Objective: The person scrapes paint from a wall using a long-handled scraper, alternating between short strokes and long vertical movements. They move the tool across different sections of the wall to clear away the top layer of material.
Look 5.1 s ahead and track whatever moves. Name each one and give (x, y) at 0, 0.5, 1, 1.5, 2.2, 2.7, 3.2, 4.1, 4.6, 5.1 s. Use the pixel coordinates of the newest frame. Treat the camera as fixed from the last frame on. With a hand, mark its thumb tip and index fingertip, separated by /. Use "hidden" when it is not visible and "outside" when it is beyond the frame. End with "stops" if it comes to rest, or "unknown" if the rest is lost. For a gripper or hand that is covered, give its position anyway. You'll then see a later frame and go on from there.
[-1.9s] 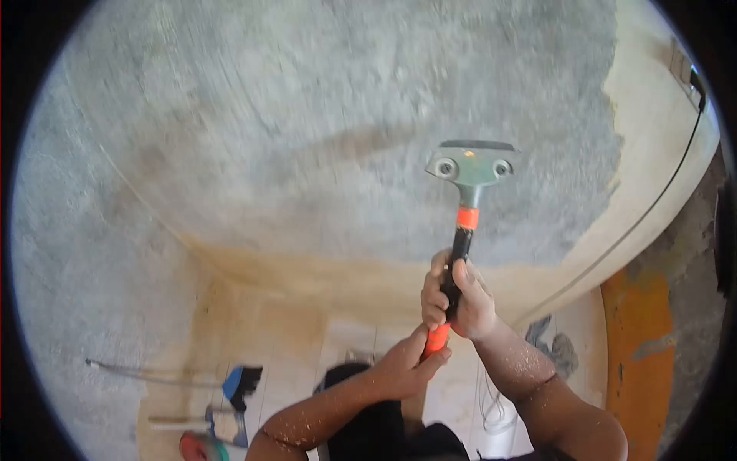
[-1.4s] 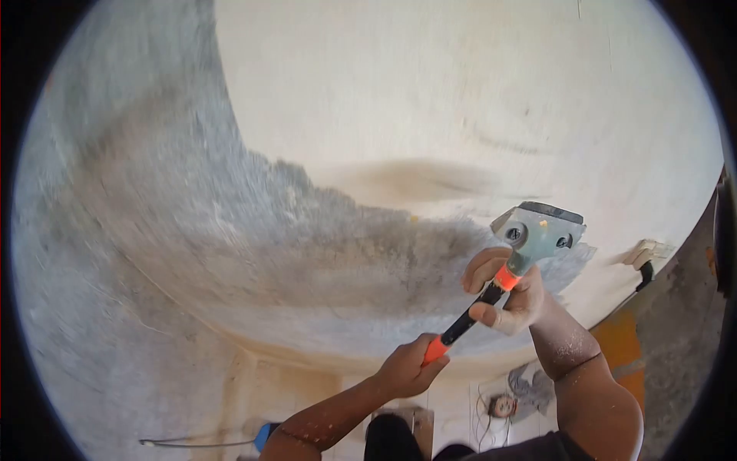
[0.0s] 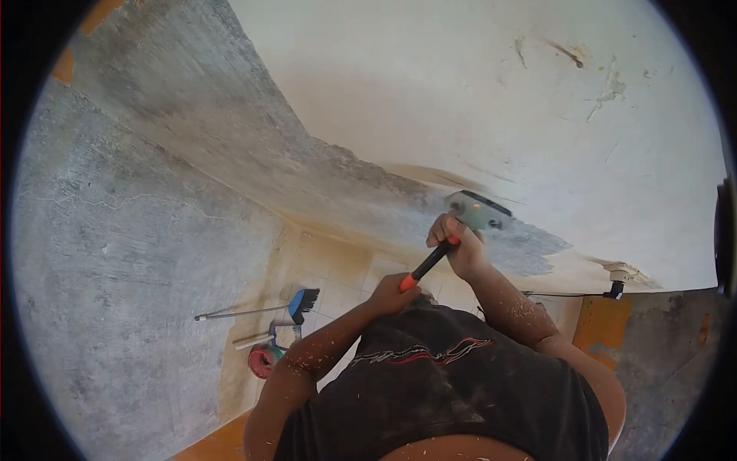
paint scraper with orange and black handle: (446, 244) (406, 249) (404, 239) (402, 238) (397, 235) (389, 236) (383, 248) (391, 255) (387, 236) (381, 228)
left hand: (419, 291)/(414, 291) (403, 295)/(394, 303) (397, 284)/(393, 291) (398, 285)/(391, 293) (390, 279)/(382, 288) (389, 282)/(382, 291) (388, 295)/(380, 301) (391, 298)/(382, 305) (390, 289)/(381, 294) (380, 276)/(374, 289)
right hand: (453, 224)/(449, 231) (391, 227)/(405, 232) (391, 214)/(406, 220) (389, 212)/(398, 220) (383, 210)/(395, 213) (371, 214)/(388, 218) (362, 227)/(372, 232) (376, 226)/(389, 231) (367, 218)/(381, 220) (359, 204)/(374, 208)

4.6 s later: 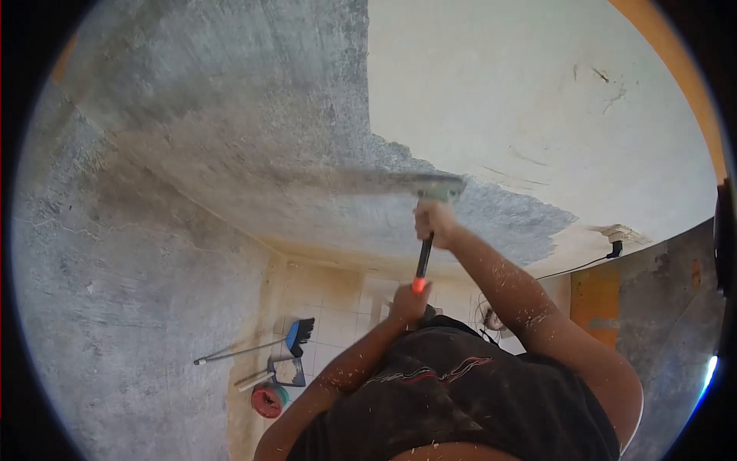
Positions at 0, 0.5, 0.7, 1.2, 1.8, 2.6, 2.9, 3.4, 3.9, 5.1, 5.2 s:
paint scraper with orange and black handle: (428, 234) (430, 224) (425, 251) (426, 230) (419, 233) (422, 235) (422, 228) (418, 245) (420, 238) (417, 231) (419, 223)
left hand: (432, 287)/(421, 296) (428, 274)/(420, 289) (430, 301)/(418, 309) (429, 280)/(419, 292) (425, 286)/(416, 299) (424, 285)/(415, 301) (422, 280)/(413, 296) (422, 292)/(413, 304) (424, 286)/(414, 301) (424, 280)/(417, 298) (427, 272)/(420, 290)
right hand: (416, 216)/(430, 216) (416, 200)/(432, 202) (412, 226)/(426, 226) (412, 207)/(427, 209) (404, 212)/(418, 213) (410, 211)/(425, 213) (410, 205)/(421, 206) (404, 219)/(414, 220) (405, 214)/(419, 214) (404, 209)/(414, 209) (404, 199)/(413, 201)

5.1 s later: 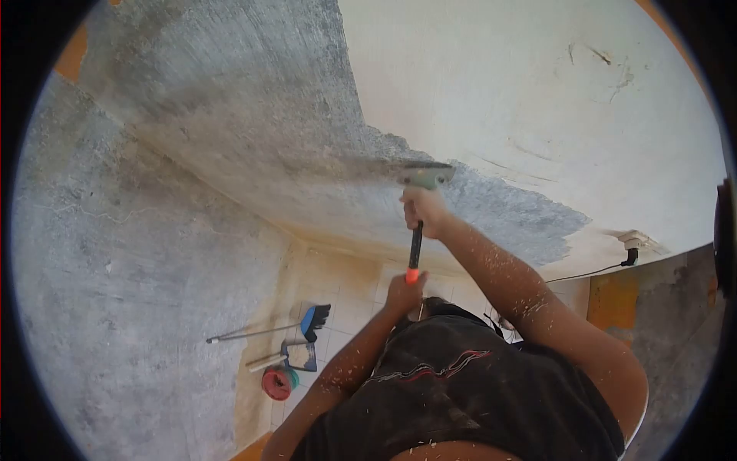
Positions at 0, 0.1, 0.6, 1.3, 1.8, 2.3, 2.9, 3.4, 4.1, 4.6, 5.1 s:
paint scraper with orange and black handle: (418, 224) (419, 215) (423, 240) (425, 227) (428, 237) (416, 219) (421, 236) (415, 217) (414, 212) (418, 235) (409, 212)
left hand: (425, 274)/(417, 291) (427, 266)/(420, 284) (441, 284)/(436, 301) (441, 275)/(437, 292) (443, 285)/(440, 298) (425, 275)/(424, 288) (433, 290)/(427, 298) (422, 275)/(415, 291) (421, 271)/(411, 290) (426, 286)/(414, 305) (415, 273)/(407, 288)
right hand: (402, 201)/(413, 201) (402, 190)/(410, 192) (403, 213)/(412, 216) (407, 200)/(417, 205) (408, 205)/(418, 212) (399, 192)/(411, 198) (405, 205)/(411, 212) (401, 191)/(411, 196) (398, 179)/(409, 184) (403, 200)/(413, 205) (394, 178)/(405, 185)

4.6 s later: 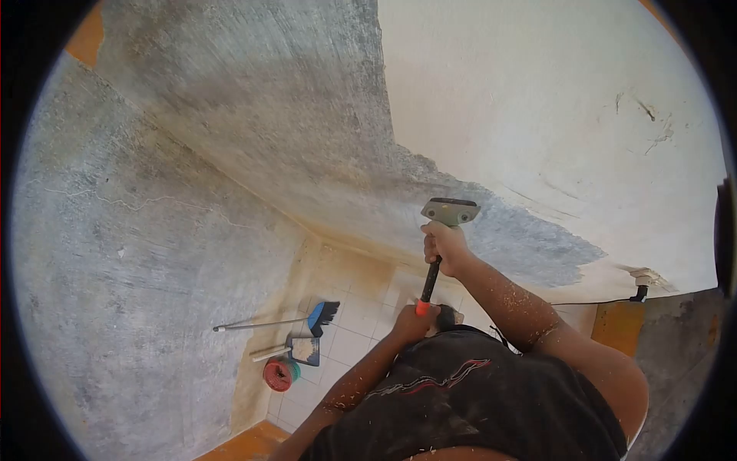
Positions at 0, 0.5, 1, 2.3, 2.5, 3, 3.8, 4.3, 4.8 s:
paint scraper with orange and black handle: (436, 256) (431, 234) (409, 259) (410, 256) (412, 232) (412, 257) (407, 256) (410, 242) (398, 225)
left hand: (438, 305)/(425, 322) (429, 292)/(419, 306) (405, 312)/(395, 307) (390, 297)/(405, 303) (386, 278)/(407, 289) (383, 298)/(410, 311) (380, 300)/(411, 316) (381, 291)/(414, 308) (370, 275)/(402, 292)
right hand: (426, 221)/(435, 228) (419, 200)/(430, 208) (395, 229)/(410, 238) (396, 227)/(415, 234) (399, 198)/(420, 206) (398, 218)/(415, 226) (391, 221)/(409, 227) (391, 208)/(413, 213) (380, 185)/(400, 191)

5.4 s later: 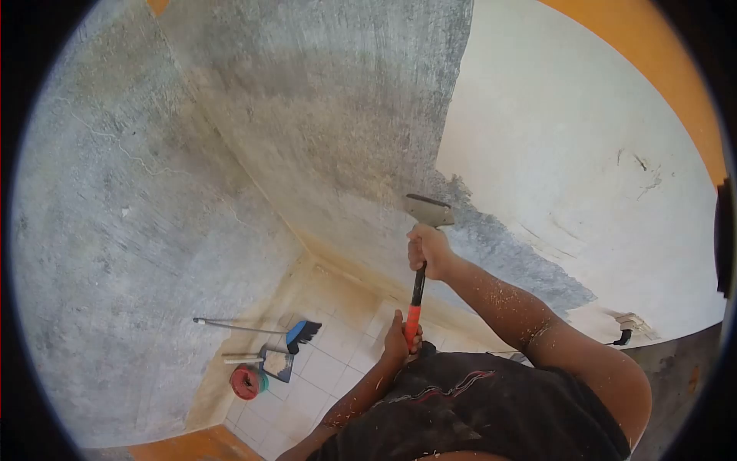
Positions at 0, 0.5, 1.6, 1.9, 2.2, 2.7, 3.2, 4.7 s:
paint scraper with orange and black handle: (420, 271) (421, 246) (422, 257) (422, 266) (427, 241) (427, 260) (426, 247) (429, 251)
left hand: (392, 307)/(416, 329) (384, 289)/(409, 309) (384, 293)/(406, 314) (391, 302)/(408, 323) (387, 282)/(407, 304) (395, 299)/(416, 320) (390, 290)/(413, 312) (396, 292)/(415, 312)
right hand: (410, 234)/(425, 240) (416, 209)/(427, 217) (416, 219)/(432, 227) (418, 226)/(435, 236) (423, 206)/(442, 216) (422, 219)/(440, 228) (421, 211)/(438, 221) (425, 215)/(441, 225)

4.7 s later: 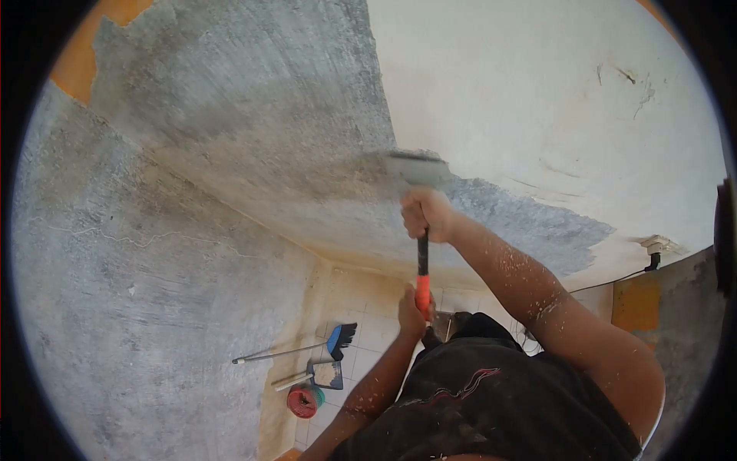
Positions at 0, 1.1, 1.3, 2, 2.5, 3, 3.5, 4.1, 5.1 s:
paint scraper with orange and black handle: (423, 236) (415, 258) (406, 227) (404, 230) (407, 234) (413, 236) (486, 274) (494, 267) (499, 261)
left hand: (404, 285)/(429, 300) (408, 300)/(430, 314) (397, 279)/(420, 294) (396, 279)/(419, 294) (400, 280)/(423, 296) (404, 289)/(420, 302) (461, 308)/(459, 310) (460, 299)/(481, 309) (469, 296)/(483, 312)
right hand: (405, 202)/(425, 207) (391, 224)/(403, 233) (384, 196)/(403, 202) (381, 201)/(401, 204) (384, 200)/(403, 203) (391, 204)/(404, 208) (500, 240)/(504, 260) (497, 234)/(506, 243) (502, 228)/(515, 236)

